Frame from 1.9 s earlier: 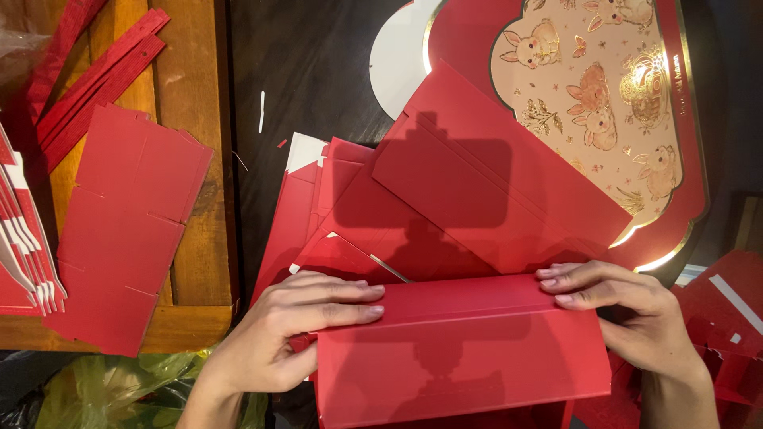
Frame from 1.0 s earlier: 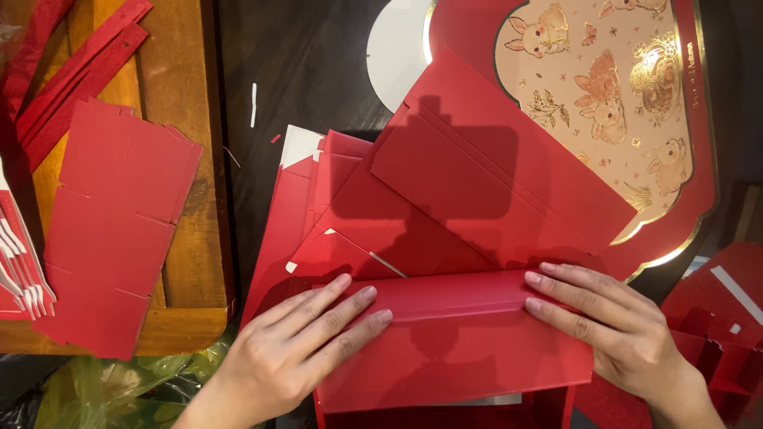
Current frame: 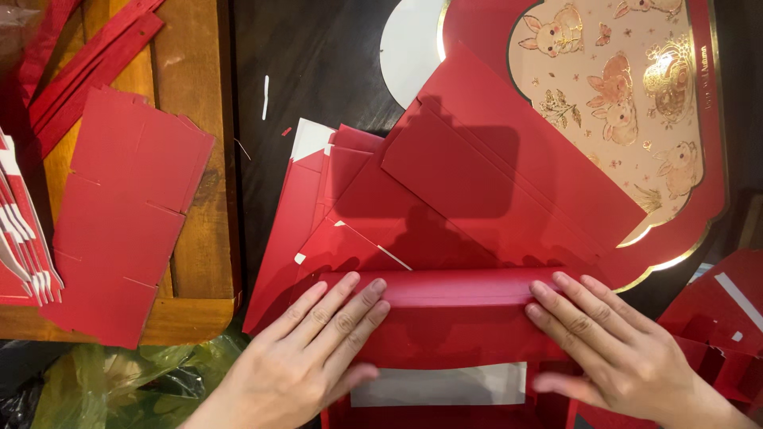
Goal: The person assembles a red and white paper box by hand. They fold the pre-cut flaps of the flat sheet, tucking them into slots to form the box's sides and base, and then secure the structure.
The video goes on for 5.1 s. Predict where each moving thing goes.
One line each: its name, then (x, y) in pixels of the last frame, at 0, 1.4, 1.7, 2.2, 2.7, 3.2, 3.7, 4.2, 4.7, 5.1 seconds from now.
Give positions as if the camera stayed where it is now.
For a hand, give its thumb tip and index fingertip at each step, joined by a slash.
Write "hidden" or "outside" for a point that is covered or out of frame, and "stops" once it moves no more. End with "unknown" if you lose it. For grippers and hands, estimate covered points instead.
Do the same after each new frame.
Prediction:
red paper box with white inner base: (446, 369) (430, 358) (432, 357) (433, 351) (438, 356) (437, 332) (437, 313) (436, 302) (436, 302) (438, 308)
left hand: (371, 369)/(377, 301) (424, 306)/(423, 260) (430, 299)/(439, 261) (398, 308)/(418, 260) (404, 292)/(406, 245) (416, 265)/(408, 229) (401, 260)/(395, 217) (410, 240)/(404, 211) (394, 233)/(391, 196) (377, 230)/(388, 205)
right hand: (532, 374)/(536, 300) (484, 306)/(458, 263) (481, 305)/(456, 266) (508, 291)/(472, 243) (478, 296)/(446, 219) (473, 273)/(465, 218) (513, 259)/(468, 213) (492, 245)/(485, 205) (514, 246)/(462, 194) (520, 254)/(450, 207)

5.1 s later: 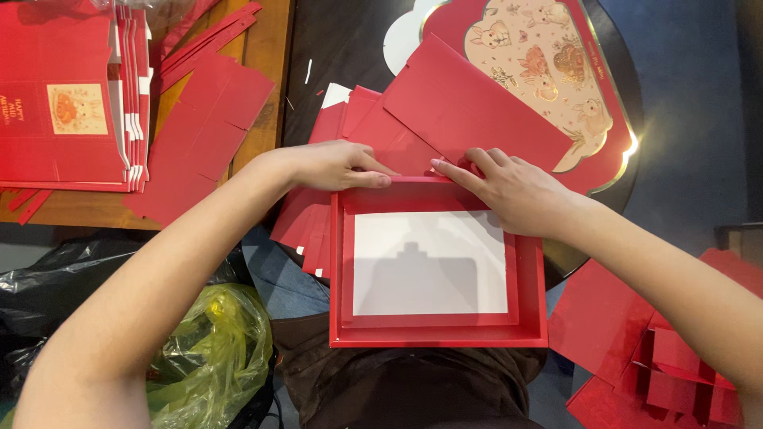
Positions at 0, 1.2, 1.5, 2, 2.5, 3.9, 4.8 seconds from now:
red paper box with white inner base: (434, 262) (436, 262) (434, 261) (433, 260) (433, 257) (450, 154) (458, 154)
left hand: (380, 182)/(390, 178) (413, 192)/(435, 166) (406, 200)/(423, 164) (397, 189)/(405, 175) (386, 185)/(395, 171) (437, 286)/(430, 268) (374, 241)/(384, 202)
right hand: (497, 204)/(433, 157) (463, 191)/(448, 167) (468, 199)/(452, 170) (476, 194)/(459, 171) (489, 188)/(466, 165) (449, 282)/(456, 250) (465, 280)/(450, 243)

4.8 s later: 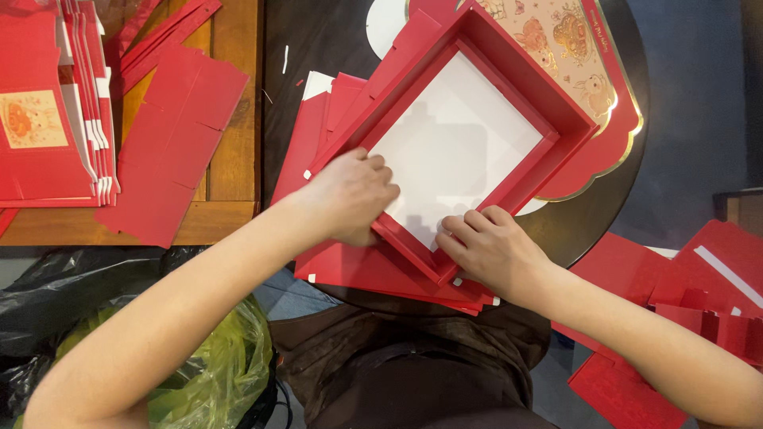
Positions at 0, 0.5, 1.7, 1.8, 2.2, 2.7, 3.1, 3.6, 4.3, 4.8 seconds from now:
red paper box with white inner base: (451, 145) (449, 142) (444, 144) (444, 146) (452, 146) (420, 164) (408, 173) (418, 180) (461, 191) (466, 178)
left hand: (367, 239)/(375, 199) (414, 266)/(419, 243) (419, 261)/(426, 260) (415, 265)/(428, 257) (432, 293)/(424, 272) (430, 253)/(431, 243) (455, 266)/(459, 254) (492, 271)/(493, 259) (446, 286)/(455, 277) (439, 290)/(432, 277)
right hand: (462, 276)/(444, 239) (463, 277)/(447, 237) (469, 267)/(450, 248) (469, 266)/(455, 254) (503, 253)/(469, 227) (473, 258)/(470, 236) (483, 290)/(477, 260) (503, 279)/(529, 231) (552, 303)/(563, 267) (532, 307)/(539, 271)

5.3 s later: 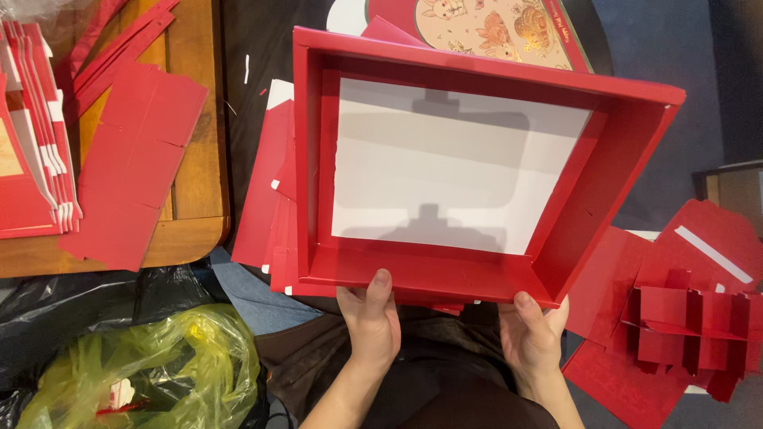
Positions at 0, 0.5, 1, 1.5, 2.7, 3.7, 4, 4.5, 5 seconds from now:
red paper box with white inner base: (455, 167) (452, 150) (445, 147) (427, 169) (403, 180) stops
left hand: (384, 276)/(361, 247) (420, 266)/(396, 246) (432, 260)/(416, 246) (466, 292)/(489, 258) (415, 287)/(431, 268) (413, 284)/(415, 277) (422, 288)/(424, 286) (414, 294)/(416, 281) (422, 298)/(426, 289)
right hand: (523, 295)/(528, 258) (500, 285)/(519, 245) (478, 287)/(497, 250) (478, 277)/(492, 244) (491, 267)/(450, 246) (458, 299)/(447, 255) (472, 285)/(449, 268) (476, 291)/(450, 270) (470, 292)/(459, 282)

